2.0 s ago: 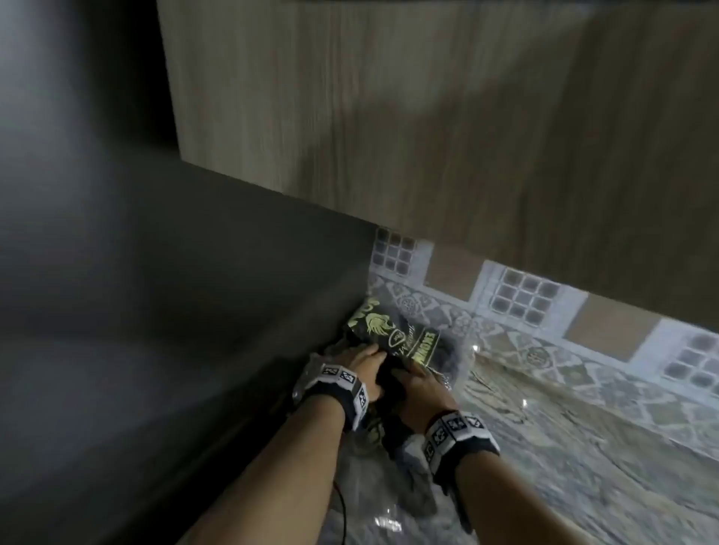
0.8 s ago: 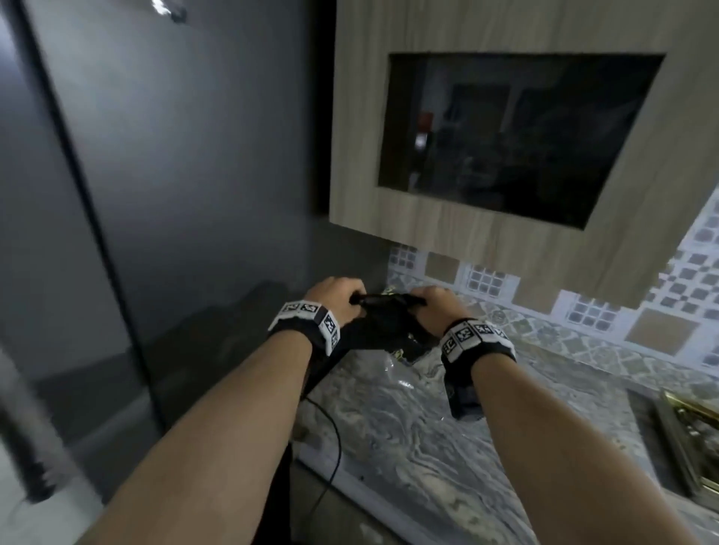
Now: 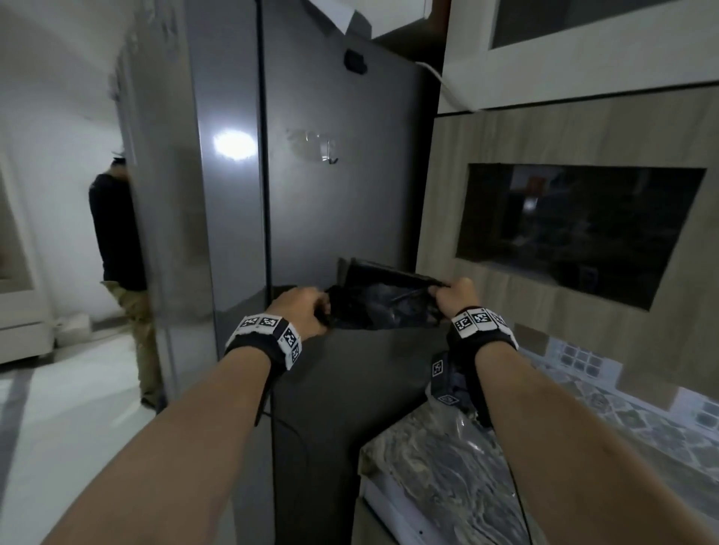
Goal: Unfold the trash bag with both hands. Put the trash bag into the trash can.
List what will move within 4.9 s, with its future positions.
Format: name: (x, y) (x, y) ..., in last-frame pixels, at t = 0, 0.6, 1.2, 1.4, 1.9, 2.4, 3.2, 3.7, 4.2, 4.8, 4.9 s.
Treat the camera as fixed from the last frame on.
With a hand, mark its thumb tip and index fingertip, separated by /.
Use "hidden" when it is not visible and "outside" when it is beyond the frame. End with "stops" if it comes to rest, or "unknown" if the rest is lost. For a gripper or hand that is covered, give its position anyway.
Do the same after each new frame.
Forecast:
black trash bag: (384, 299) (374, 323) (362, 333) (347, 348) (335, 376) (354, 365) (337, 459) (340, 535) outside outside outside
left hand: (329, 328)/(328, 315) (337, 293)/(334, 279) (353, 258)/(356, 269) (353, 278)/(347, 273) (327, 296)/(333, 278) (342, 326)/(311, 298) (320, 427)/(292, 391) (299, 511)/(304, 499) outside outside outside
right hand: (429, 290)/(432, 295) (414, 243)/(401, 271) (364, 278)/(364, 280) (366, 281)/(356, 277) (387, 278)/(388, 274) (370, 297)/(386, 295) (371, 408)/(371, 393) (379, 506)/(374, 491) outside outside outside

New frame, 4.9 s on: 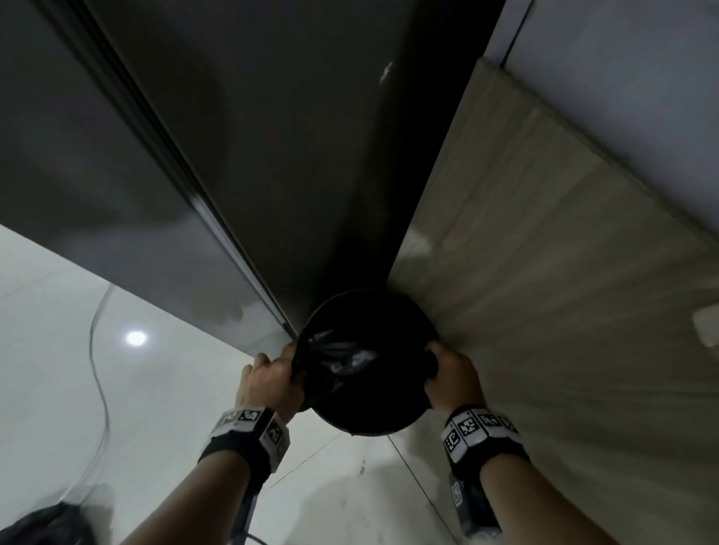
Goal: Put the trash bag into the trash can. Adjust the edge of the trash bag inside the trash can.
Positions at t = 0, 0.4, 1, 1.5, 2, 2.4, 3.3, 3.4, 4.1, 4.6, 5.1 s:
black trash bag: (359, 360) (367, 388) (354, 397) (361, 376) (359, 398) (352, 432) (339, 410) (336, 404) (336, 414) (337, 421) (337, 441)
round black trash can: (367, 366) (367, 366) (356, 424) (359, 423) (358, 436) (354, 450) (339, 423) (338, 419) (336, 419) (337, 421) (338, 441)
left hand: (298, 366)/(296, 345) (308, 378)/(300, 360) (280, 354)/(272, 360) (315, 328)/(314, 335) (310, 346)/(317, 349) (289, 438)/(292, 415) (308, 466)/(302, 420) (287, 484)/(292, 463) (272, 510)/(282, 497) (264, 389)/(274, 401) (325, 364)/(320, 344)
right hand: (431, 372)/(418, 357) (446, 396)/(436, 382) (388, 407)/(395, 393) (424, 325)/(426, 339) (407, 347)/(405, 346) (428, 438)/(428, 446) (406, 458)/(397, 404) (414, 453)/(404, 438) (402, 511)/(393, 512) (396, 379)/(402, 377) (337, 356)/(328, 343)

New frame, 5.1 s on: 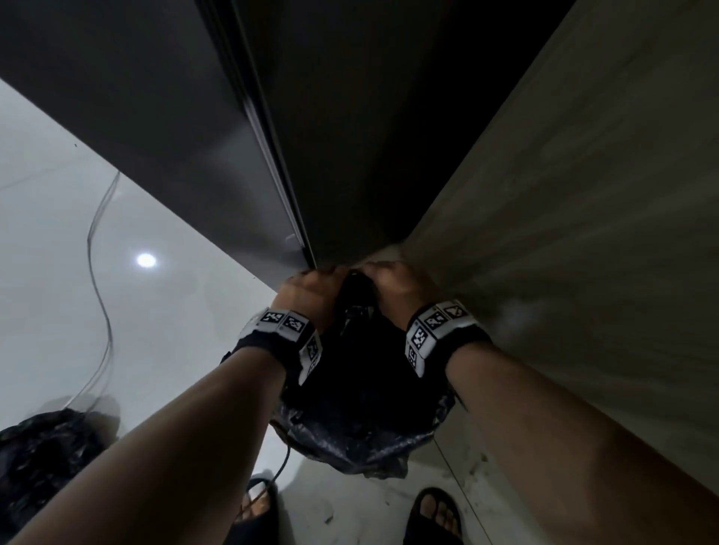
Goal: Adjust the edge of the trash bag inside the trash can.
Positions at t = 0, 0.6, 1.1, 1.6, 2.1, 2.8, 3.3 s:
black trash bag: (362, 382) (368, 405) (353, 384) (352, 385) (367, 394) (368, 390) (397, 311)
round black trash can: (362, 382) (368, 405) (361, 386) (361, 386) (361, 386) (367, 385) (395, 310)
left hand: (354, 298)/(348, 275) (296, 370)/(301, 329) (379, 465)/(360, 433) (366, 419)/(361, 402) (355, 402)/(339, 323) (290, 443)/(290, 335) (322, 340)/(326, 249)
right hand: (368, 290)/(357, 275) (435, 361)/(445, 355) (384, 373)/(367, 340) (374, 360)/(367, 330) (414, 362)/(407, 319) (440, 413)/(443, 334) (462, 337)/(476, 269)

